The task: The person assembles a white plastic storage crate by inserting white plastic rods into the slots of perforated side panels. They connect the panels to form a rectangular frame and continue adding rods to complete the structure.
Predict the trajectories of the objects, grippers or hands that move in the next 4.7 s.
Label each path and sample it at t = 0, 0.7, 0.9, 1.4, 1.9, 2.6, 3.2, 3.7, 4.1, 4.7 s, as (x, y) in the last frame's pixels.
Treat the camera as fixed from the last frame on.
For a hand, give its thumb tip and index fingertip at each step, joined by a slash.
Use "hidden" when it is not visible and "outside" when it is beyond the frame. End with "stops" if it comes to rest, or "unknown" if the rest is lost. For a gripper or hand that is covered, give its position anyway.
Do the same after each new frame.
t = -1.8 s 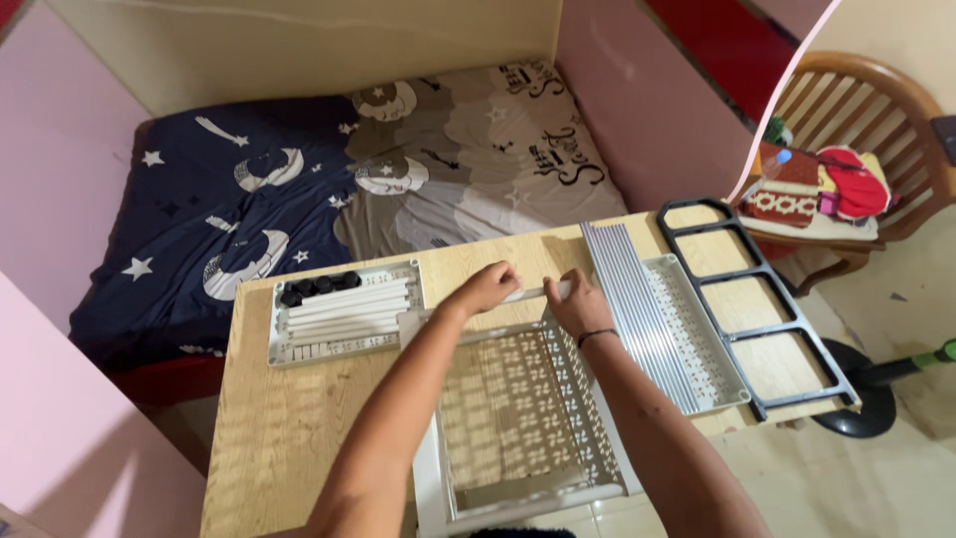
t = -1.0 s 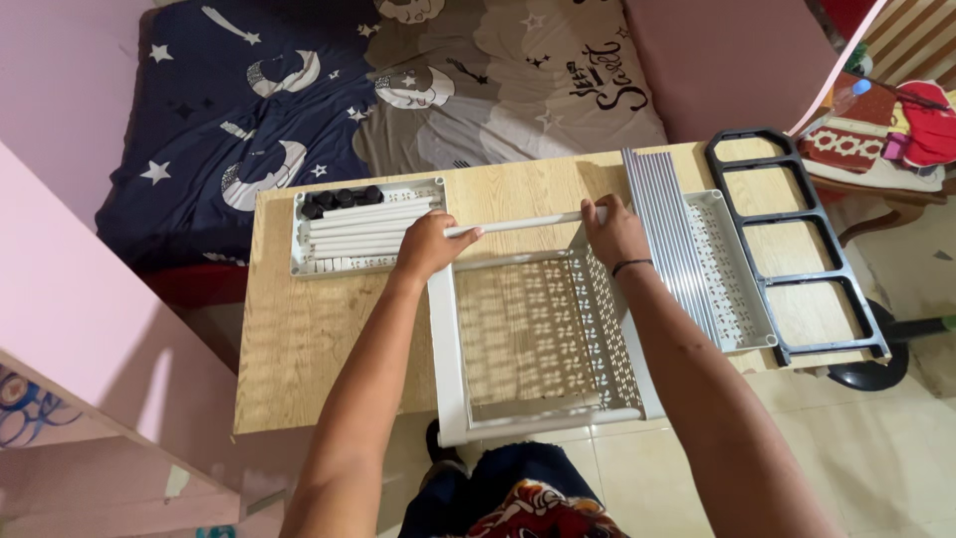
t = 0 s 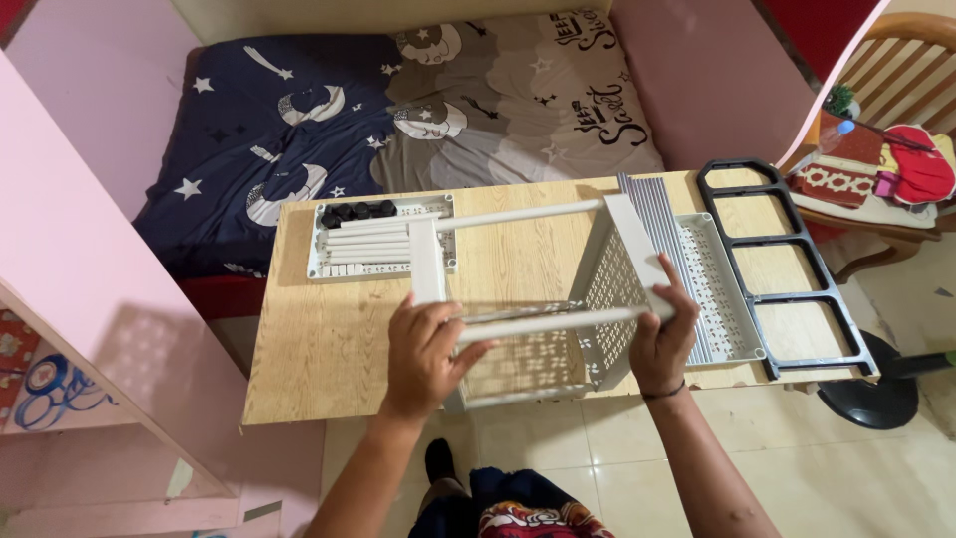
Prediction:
left hand: (497, 345)/(467, 327) (520, 268)/(508, 230) (550, 241)/(536, 212) (560, 223)/(531, 226) (564, 222)/(543, 215) (575, 215)/(539, 230) (588, 214)/(562, 212) (590, 211)/(557, 223) (587, 216)/(567, 207) (595, 206)/(566, 221)
right hand: (649, 315)/(659, 290) (637, 244)/(659, 214) (607, 253)/(633, 223) (613, 253)/(632, 222) (604, 237)/(633, 208) (604, 229)/(629, 215) stops

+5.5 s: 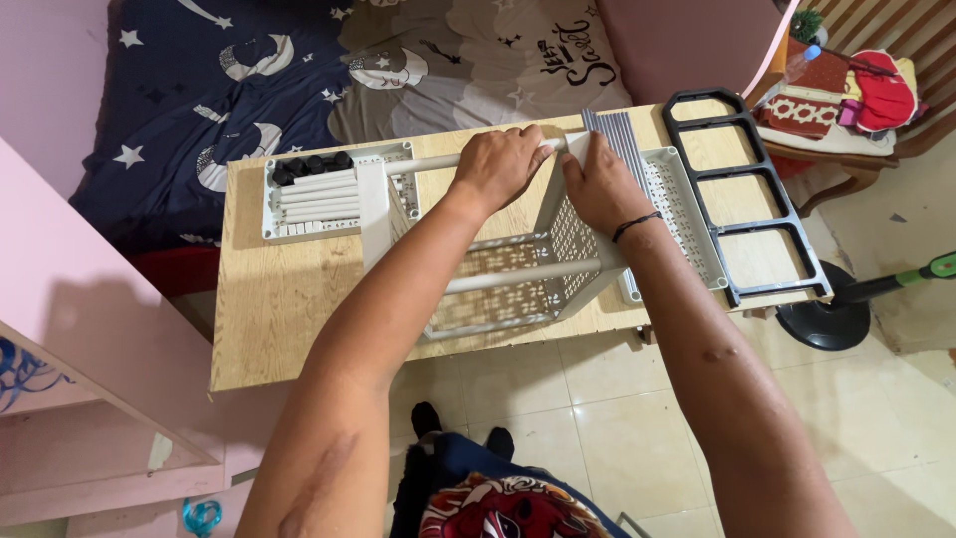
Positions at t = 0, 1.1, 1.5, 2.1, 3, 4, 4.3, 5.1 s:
white plastic rack of two perforated trays joined by rods: (490, 239) (490, 235) (492, 237) (493, 239) (491, 239) (492, 240) (503, 234) (548, 255)
left hand: (551, 144)/(531, 141) (554, 145)/(532, 137) (554, 144)/(534, 145) (555, 147)/(530, 145) (561, 143)/(524, 161) (533, 116)/(508, 113) (434, 208)/(385, 168) (548, 307)/(567, 255)
right hand: (568, 156)/(591, 142) (571, 156)/(595, 134) (569, 158)/(596, 134) (571, 157)/(594, 137) (568, 161)/(593, 137) (575, 171)/(570, 127) (601, 182)/(598, 135) (652, 355)/(698, 332)

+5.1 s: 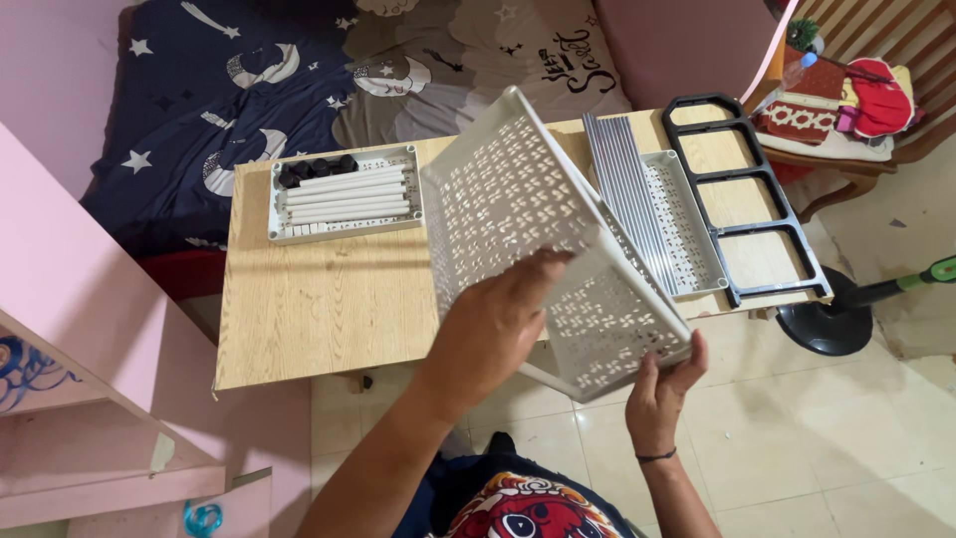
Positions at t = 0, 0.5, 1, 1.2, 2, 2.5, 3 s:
white plastic rack of two perforated trays joined by rods: (545, 254) (531, 222) (504, 190) (495, 179) (486, 146) stops
left hand: (546, 305)/(564, 253) (553, 303)/(587, 276) (523, 287)/(551, 246) (512, 251)/(537, 226) (501, 215)/(516, 182) (524, 258)/(522, 217) (420, 412)/(410, 384)
right hand: (651, 358)/(696, 335) (577, 345)/(610, 316) (546, 305)/(555, 291) (541, 292)/(548, 279) (533, 265)/(539, 264) (521, 316)/(534, 283) (541, 397)/(549, 361)

